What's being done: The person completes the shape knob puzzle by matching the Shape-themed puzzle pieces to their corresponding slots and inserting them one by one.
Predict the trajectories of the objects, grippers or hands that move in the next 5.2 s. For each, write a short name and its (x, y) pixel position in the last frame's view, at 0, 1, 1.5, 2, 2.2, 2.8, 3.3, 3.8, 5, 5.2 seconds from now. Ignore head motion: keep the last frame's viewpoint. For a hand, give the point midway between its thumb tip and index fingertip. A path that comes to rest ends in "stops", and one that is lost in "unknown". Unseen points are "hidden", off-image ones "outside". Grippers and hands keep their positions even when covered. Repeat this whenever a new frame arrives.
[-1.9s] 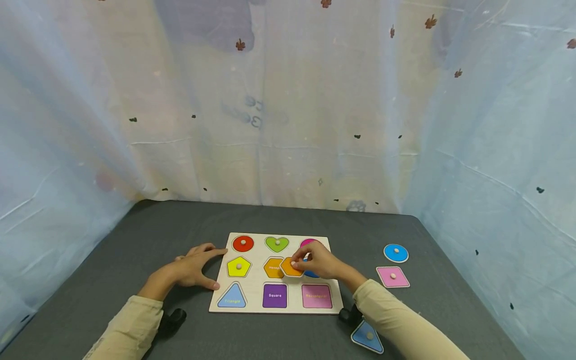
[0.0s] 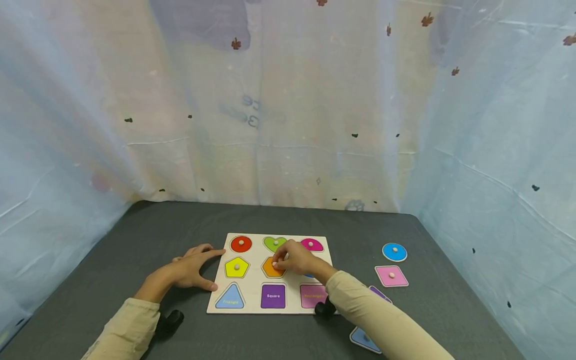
right hand: (269, 267) (271, 265) (282, 263) (300, 259) (306, 257) (330, 252) (345, 250) (358, 249) (380, 242) (384, 242)

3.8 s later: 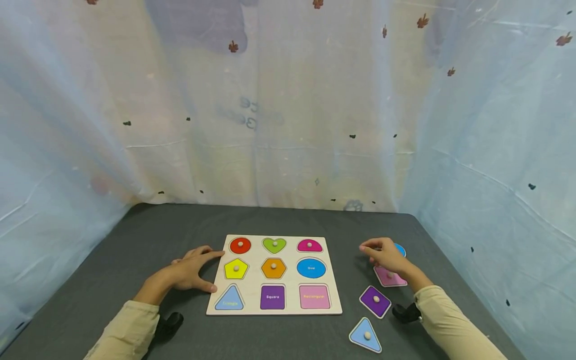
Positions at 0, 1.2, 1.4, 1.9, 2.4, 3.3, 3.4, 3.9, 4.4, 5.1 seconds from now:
blue oval puzzle piece: (399, 250) (399, 250) (399, 250) (399, 250) (393, 252) (393, 253) (394, 253) (394, 251) (390, 249) (376, 250)
right hand: (357, 249) (379, 242) (382, 242) (390, 248) (391, 250) (392, 253) (392, 253) (393, 250) (389, 248) (373, 249)

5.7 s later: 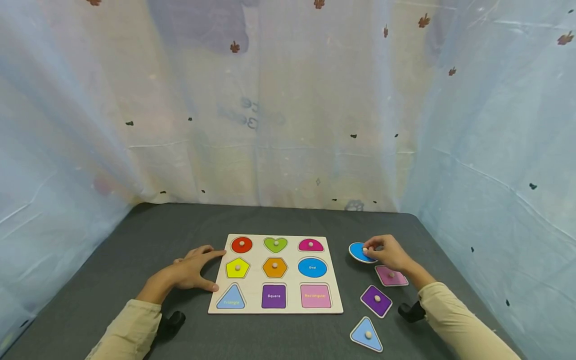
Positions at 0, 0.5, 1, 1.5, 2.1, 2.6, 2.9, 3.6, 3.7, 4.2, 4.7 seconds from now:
blue oval puzzle piece: (363, 252) (353, 256) (342, 257) (330, 262) (319, 266) (314, 266) stops
right hand: (360, 252) (350, 256) (339, 257) (328, 261) (317, 265) (312, 266) (311, 266) (309, 266) (309, 266) (309, 264) (313, 258)

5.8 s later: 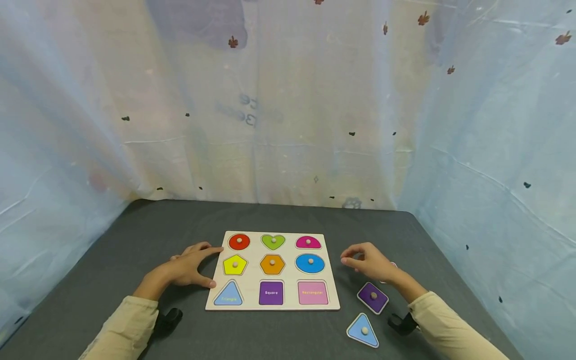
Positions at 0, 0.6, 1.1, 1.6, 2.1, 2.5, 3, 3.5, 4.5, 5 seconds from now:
light blue triangle puzzle piece: (363, 331) (363, 331) (363, 331) (363, 331) (363, 332) (358, 318) (344, 302) (324, 293) (286, 285) (271, 282)
right hand: (339, 261) (353, 276) (356, 304) (359, 333) (361, 336) (355, 322) (341, 306) (319, 297) (282, 290) (267, 288)

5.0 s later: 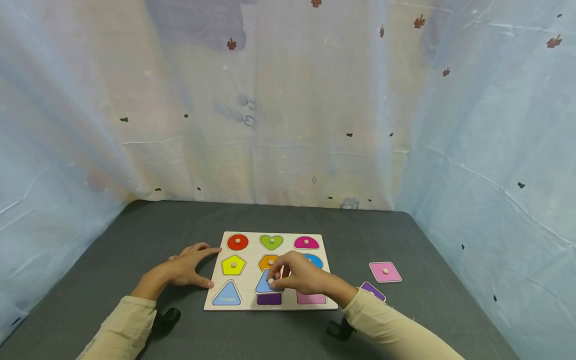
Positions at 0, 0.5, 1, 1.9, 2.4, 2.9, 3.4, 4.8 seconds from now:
light blue triangle puzzle piece: (269, 282) (255, 282) (243, 285) (228, 295) stops
right hand: (265, 288) (250, 287) (238, 290) (223, 298) (222, 298) (223, 299) (222, 299) (251, 287)

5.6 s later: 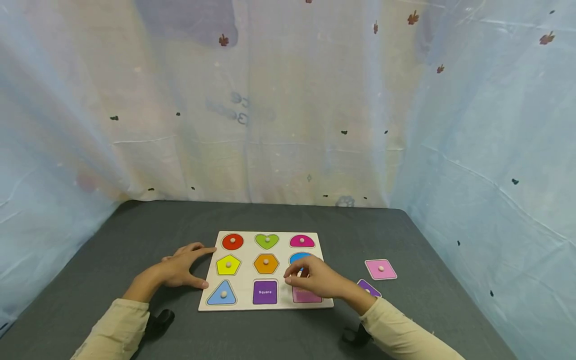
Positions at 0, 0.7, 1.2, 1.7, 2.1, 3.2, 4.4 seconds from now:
purple square puzzle piece: (368, 291) (368, 291) (368, 291) (368, 291) (367, 296) (365, 294) (342, 279)
right hand: (281, 282) (312, 278) (334, 278) (357, 289) (365, 297) (362, 294) (337, 279)

